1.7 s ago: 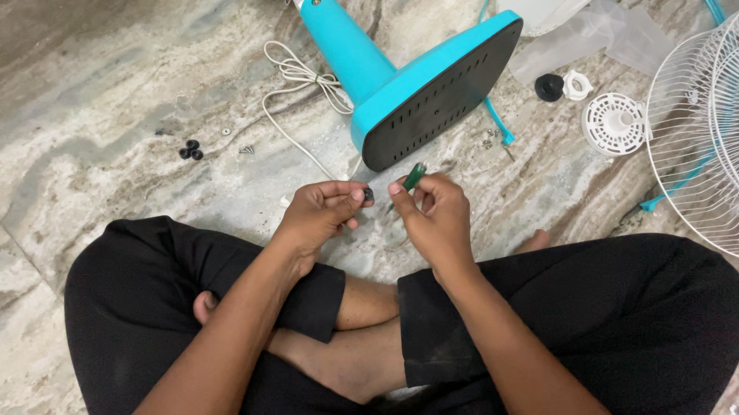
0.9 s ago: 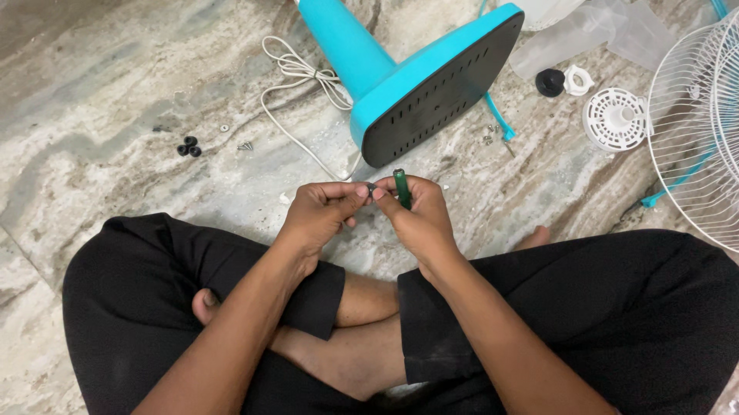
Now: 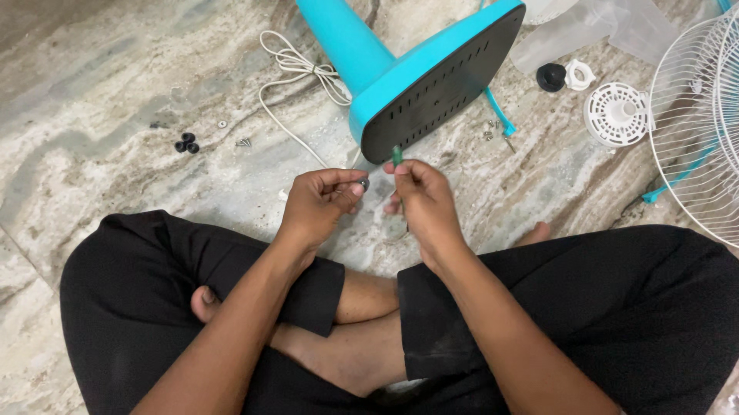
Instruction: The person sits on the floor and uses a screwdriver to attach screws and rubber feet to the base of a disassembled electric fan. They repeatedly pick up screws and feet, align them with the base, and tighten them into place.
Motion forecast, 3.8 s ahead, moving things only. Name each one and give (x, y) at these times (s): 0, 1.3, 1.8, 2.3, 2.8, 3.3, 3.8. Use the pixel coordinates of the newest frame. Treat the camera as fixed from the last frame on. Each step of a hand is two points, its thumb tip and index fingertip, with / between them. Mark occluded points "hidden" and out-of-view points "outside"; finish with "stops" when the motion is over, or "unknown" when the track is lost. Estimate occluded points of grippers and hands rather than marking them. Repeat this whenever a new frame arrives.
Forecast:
green-handled screwdriver: (400, 168) (400, 170) (393, 174) (395, 174) (384, 187) (366, 199) (375, 194)
black rubber foot: (363, 184) (349, 172) (349, 170) (347, 175) (341, 181) (339, 190) (340, 187)
left hand: (362, 188)/(366, 179) (352, 180)/(349, 171) (349, 180)/(346, 171) (345, 176)/(348, 169) (341, 183)/(344, 175) (338, 190)/(342, 184) (347, 192)/(344, 184)
right hand: (393, 170)/(385, 171) (387, 169)/(399, 165) (385, 182)/(390, 170) (385, 180)/(394, 171) (374, 194)/(373, 184) (367, 203)/(356, 193) (371, 199)/(362, 192)

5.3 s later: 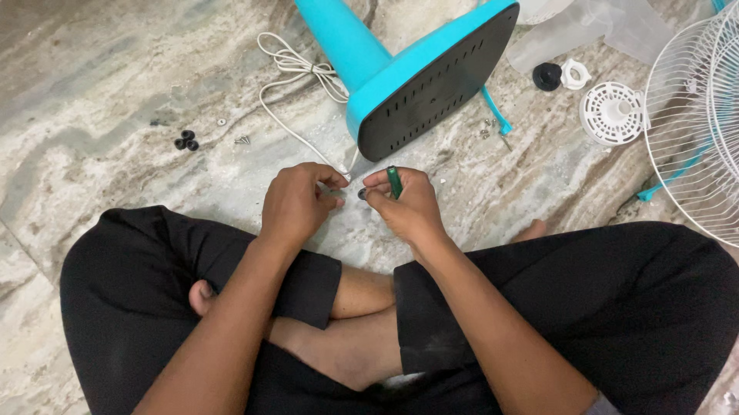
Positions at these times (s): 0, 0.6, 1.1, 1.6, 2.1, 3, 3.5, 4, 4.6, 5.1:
green-handled screwdriver: (395, 183) (392, 186) (376, 193) (274, 171) (213, 144) (269, 141) (280, 137) (272, 140) (281, 130) (275, 133)
black rubber foot: (363, 194) (364, 194) (349, 198) (250, 173) (206, 148) hidden hidden hidden hidden hidden
small metal screw: hidden hidden hidden hidden hidden (239, 138) (248, 140) (252, 138) (256, 126) hidden
small metal washer: hidden hidden hidden hidden hidden (237, 138) (249, 140) (253, 139) (257, 126) hidden
left hand: (342, 205)/(344, 182) (337, 199)/(341, 199) (274, 141)/(274, 132) (190, 128)/(189, 127) (195, 146)/(191, 141) (234, 145)/(232, 142) (247, 142)/(246, 141) (249, 145)/(248, 141) (256, 132)/(259, 127) (230, 122)/(230, 117)
right hand: (368, 195)/(366, 188) (372, 193)/(362, 188) (351, 198)/(344, 193) (253, 175)/(254, 167) (210, 147)/(208, 144) (237, 146)/(237, 133) (248, 143)/(251, 138) (255, 136)/(252, 129) (257, 125)/(256, 117) (282, 135)/(266, 128)

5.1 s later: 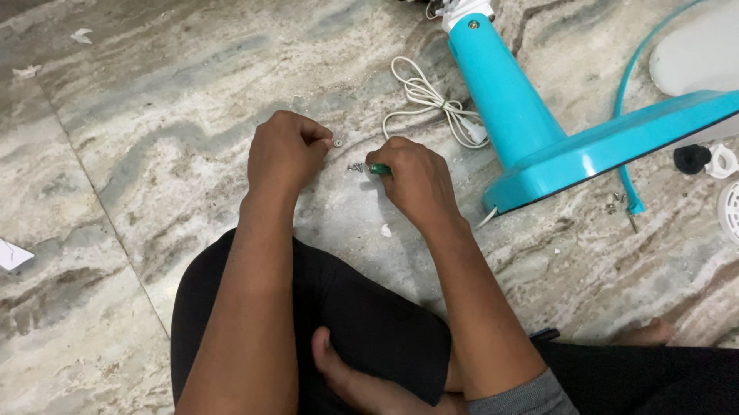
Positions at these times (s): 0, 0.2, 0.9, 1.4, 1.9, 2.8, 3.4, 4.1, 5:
green-handled screwdriver: (378, 169) (376, 165) (386, 160) (386, 159) (385, 159) (383, 157) (361, 162) (394, 131) (600, 300)
left hand: (328, 145)/(328, 139) (330, 143)/(332, 135) (328, 137)/(331, 135) (321, 133)/(330, 131) (332, 141)/(333, 132) (327, 132)/(330, 132) (330, 135)/(330, 136) (342, 121)/(332, 119) (500, 225)/(492, 206)
right hand: (385, 173)/(369, 163) (380, 166)/(364, 158) (383, 162)/(371, 151) (384, 164)/(373, 151) (384, 164)/(372, 151) (381, 161)/(368, 147) (379, 157)/(350, 141) (378, 141)/(380, 121) (580, 288)/(610, 301)

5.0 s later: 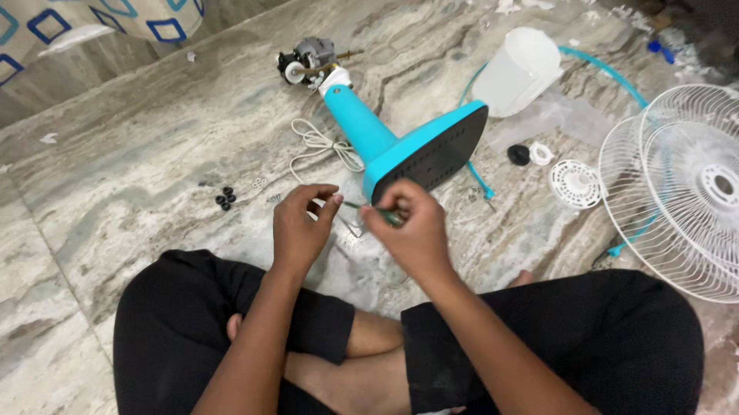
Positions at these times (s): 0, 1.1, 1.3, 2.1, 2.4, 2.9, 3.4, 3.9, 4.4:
green-handled screwdriver: (379, 212) (465, 168) (450, 176) (447, 175) (448, 172) (447, 172) (468, 172) (467, 179) (470, 193)
turquoise fan stand with motor: (381, 148) (341, 146) (327, 145) (328, 142) (330, 140) (333, 140) stops
black vented base plate: (432, 158) (376, 182) (351, 184) (352, 181) (357, 179) (361, 185) (371, 191) (375, 215) (379, 239)
left hand: (338, 198)/(333, 189) (320, 198)/(307, 159) (292, 193)/(273, 177) (294, 193)/(278, 191) (302, 193)/(282, 192) (302, 194)/(287, 200) (302, 198)/(297, 203) (307, 212)/(300, 218) (317, 258)/(286, 241)
right hand: (365, 208)/(384, 212) (450, 156)/(447, 146) (435, 163)/(429, 159) (428, 163)/(423, 161) (430, 161)/(427, 157) (431, 164)/(433, 167) (453, 163)/(446, 170) (447, 180)/(443, 183) (450, 209)/(440, 204)

